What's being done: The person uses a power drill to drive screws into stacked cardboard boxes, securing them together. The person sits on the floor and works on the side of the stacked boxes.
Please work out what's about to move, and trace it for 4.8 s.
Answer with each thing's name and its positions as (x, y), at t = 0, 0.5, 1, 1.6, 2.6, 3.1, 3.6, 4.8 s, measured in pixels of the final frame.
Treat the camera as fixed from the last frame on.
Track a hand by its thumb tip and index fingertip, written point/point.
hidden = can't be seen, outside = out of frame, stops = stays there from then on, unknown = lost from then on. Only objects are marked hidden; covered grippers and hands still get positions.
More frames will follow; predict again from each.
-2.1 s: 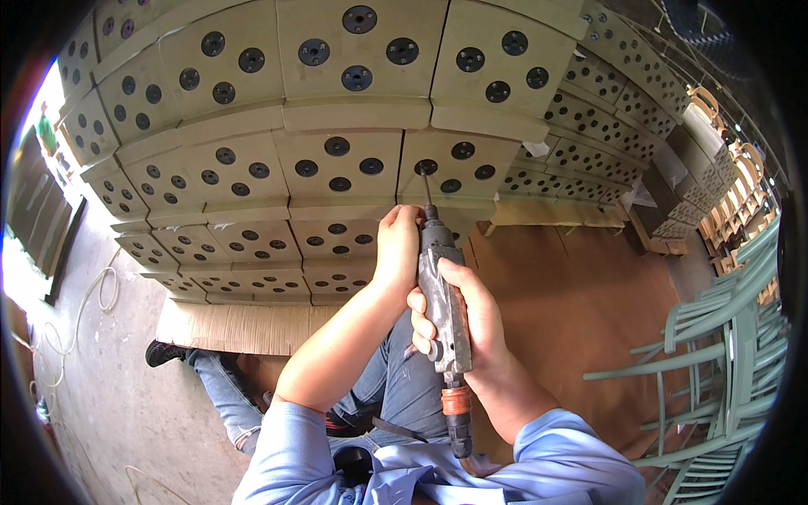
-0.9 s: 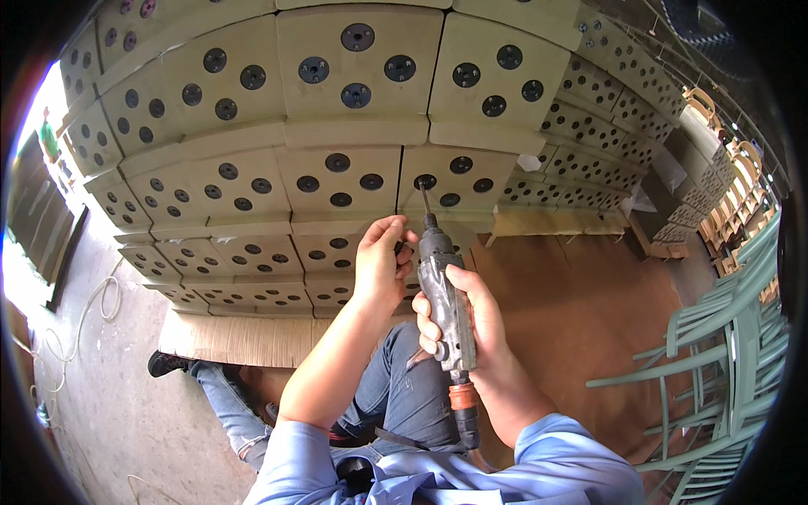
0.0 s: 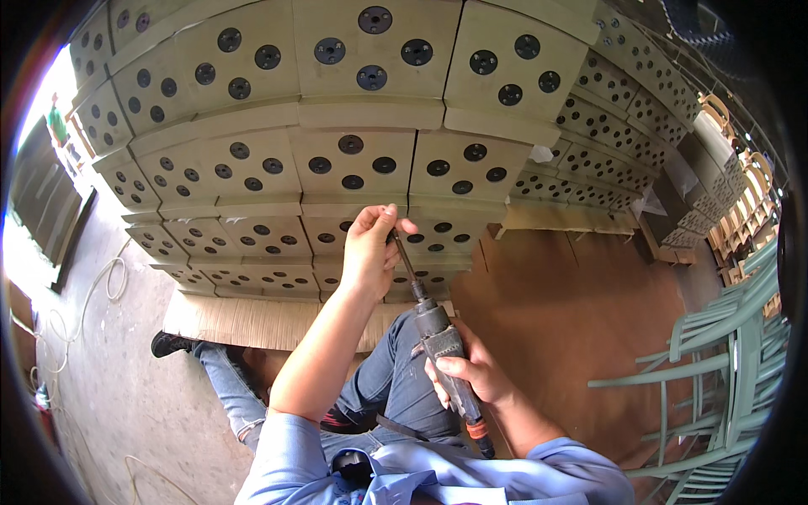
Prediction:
grey pneumatic drill with orange coupling: (446, 353) (477, 322) (475, 315) (476, 313) (466, 296) (465, 292) (464, 300) (414, 402)
handful of small dark screws: (390, 236) hidden hidden hidden (398, 264) (374, 294) (345, 322) hidden
left hand: (390, 205)/(392, 214) (446, 186)/(459, 189) (448, 182)/(459, 184) (446, 182)/(460, 185) (393, 243)/(406, 249) (370, 278)/(378, 279) (341, 308)/(346, 307) (366, 380)/(373, 398)
right hand: (439, 362)/(428, 324) (493, 299)/(456, 314) (494, 289)/(454, 313) (492, 283)/(458, 306) (475, 265)/(447, 282) (473, 259)/(449, 284) (472, 282)/(452, 304) (395, 393)/(397, 402)

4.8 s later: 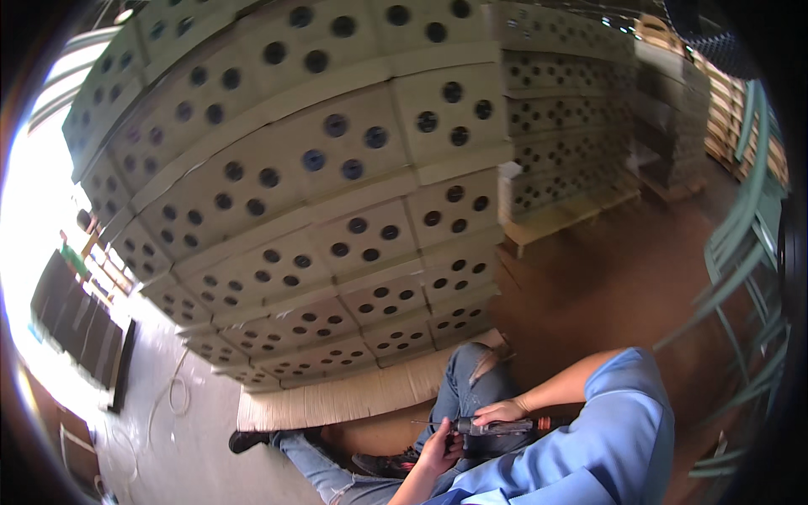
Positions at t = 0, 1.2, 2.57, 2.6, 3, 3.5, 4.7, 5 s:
grey pneumatic drill with orange coupling: (492, 427) (495, 425) (488, 435) (489, 435) (509, 382) (539, 307) (533, 299) (535, 295)
left hand: (443, 420)/(454, 435) (405, 420)/(405, 422) (394, 406)/(404, 410) (396, 405)/(405, 411) (429, 306)/(440, 312) (475, 214)/(487, 213) (472, 208)/(484, 207) (467, 219)/(474, 213)
right hand: (473, 424)/(477, 432) (486, 436)/(482, 432) (488, 446)/(480, 433) (488, 447)/(481, 432) (519, 375)/(492, 378) (549, 275)/(509, 288) (542, 265)/(515, 285) (539, 257)/(517, 278)

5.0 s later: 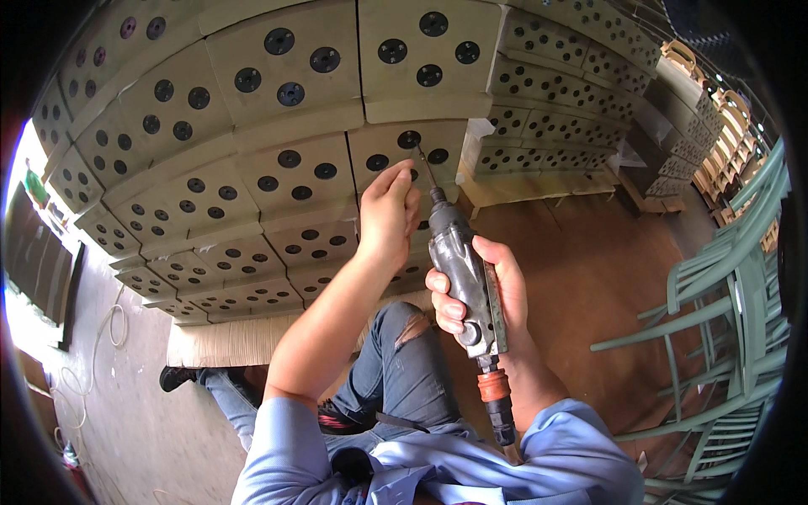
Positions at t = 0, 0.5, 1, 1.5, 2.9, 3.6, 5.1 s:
grey pneumatic drill with orange coupling: (467, 280) (458, 270) (455, 262) (454, 257) (454, 321) (455, 321) (467, 283)
left hand: (407, 171)/(418, 165) (414, 185)/(426, 181) (385, 195)/(392, 186) (370, 202)/(381, 185) (386, 182)/(389, 175) (383, 181)/(386, 175) (410, 149)/(417, 142)
right hand: (481, 237)/(450, 256) (469, 226)/(440, 242) (462, 218)/(435, 233) (463, 219)/(433, 233) (451, 305)/(435, 300) (453, 308)/(433, 302) (478, 244)/(445, 260)

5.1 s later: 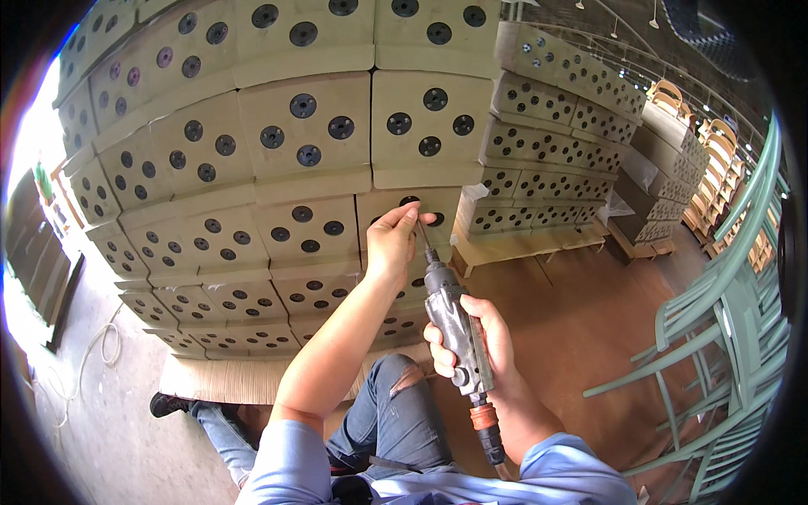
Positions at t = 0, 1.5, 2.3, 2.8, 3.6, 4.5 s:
grey pneumatic drill with orange coupling: (458, 331) (453, 314) (446, 303) (442, 353) (372, 426) (354, 422)
left hand: (410, 212)/(417, 206) (424, 228)/(438, 248) (422, 224)/(434, 244) (413, 270)/(422, 289) (325, 417)/(335, 423) (290, 370)/(301, 377)
right hand: (468, 297)/(439, 310) (452, 272)/(432, 285) (447, 263)/(428, 275) (440, 330)/(416, 349) (446, 325)/(458, 323) (323, 452)/(293, 411)

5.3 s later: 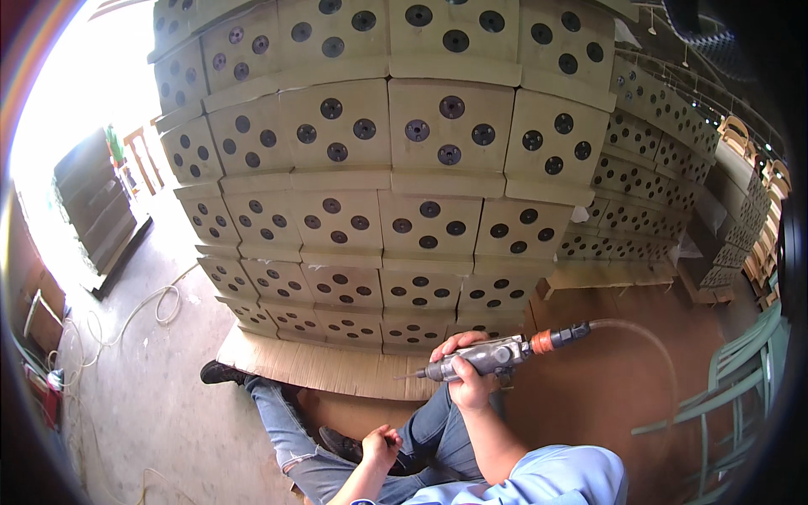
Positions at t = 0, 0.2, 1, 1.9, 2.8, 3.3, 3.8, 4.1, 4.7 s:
grey pneumatic drill with orange coupling: (480, 359) (488, 366) (470, 382) (459, 402) (631, 292) (618, 281) (613, 279) (610, 272) (601, 260)
handful of small dark screws: (389, 442) (388, 431) hidden hidden hidden hidden hidden hidden (489, 253)
left hand: (382, 428)/(386, 425) (381, 419)/(386, 415) (352, 395)/(359, 390) (355, 334)/(368, 331) (561, 192)/(568, 190) (549, 188)/(557, 192) (525, 218)/(536, 226) (509, 230)/(520, 238) (490, 231)/(493, 238)
right hand: (454, 362)/(464, 341) (460, 366)/(471, 340) (457, 390)/(455, 352) (420, 411)/(440, 376) (601, 271)/(653, 259) (584, 253)/(633, 233) (577, 249)/(608, 231) (572, 236)/(606, 223) (570, 227)/(602, 212)

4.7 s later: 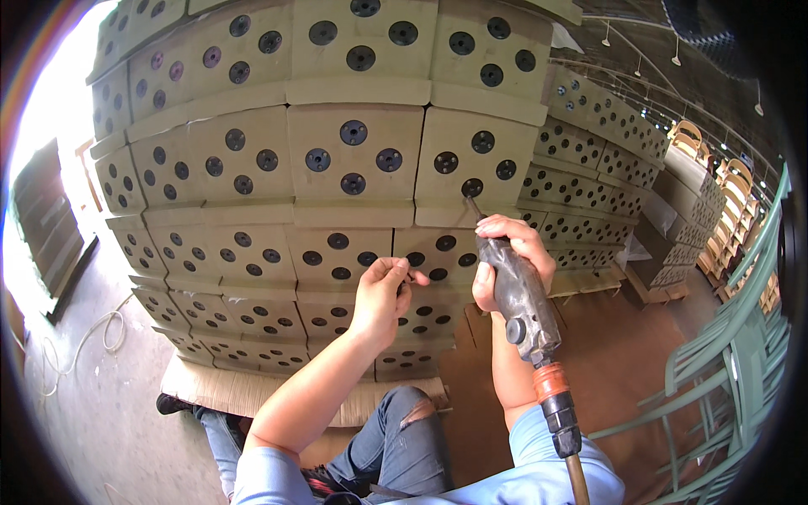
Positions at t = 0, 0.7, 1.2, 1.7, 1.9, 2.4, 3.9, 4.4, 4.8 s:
grey pneumatic drill with orange coupling: (519, 298) (546, 388) (592, 347) (598, 288) (594, 285) (584, 287) (571, 273) (540, 292) (524, 299)
handful of small dark screws: (403, 285) (418, 269) (426, 285) (396, 314) (392, 319) (389, 332) (375, 367) (364, 378) (362, 383)
left hand: (403, 262)/(407, 269) (416, 237)/(421, 244) (428, 255)/(439, 264) (395, 290)/(404, 301) (391, 294)/(399, 305) (389, 309)/(397, 320) (372, 352)/(377, 349) (362, 364)/(369, 366) (361, 370)/(366, 371)
right hand: (482, 262)/(519, 245) (508, 403)/(568, 362) (563, 340)/(619, 309) (575, 268)/(625, 249) (567, 258)/(618, 240) (544, 246)/(595, 229) (543, 244)/(585, 225) (507, 270)/(556, 249) (488, 276)/(533, 249)

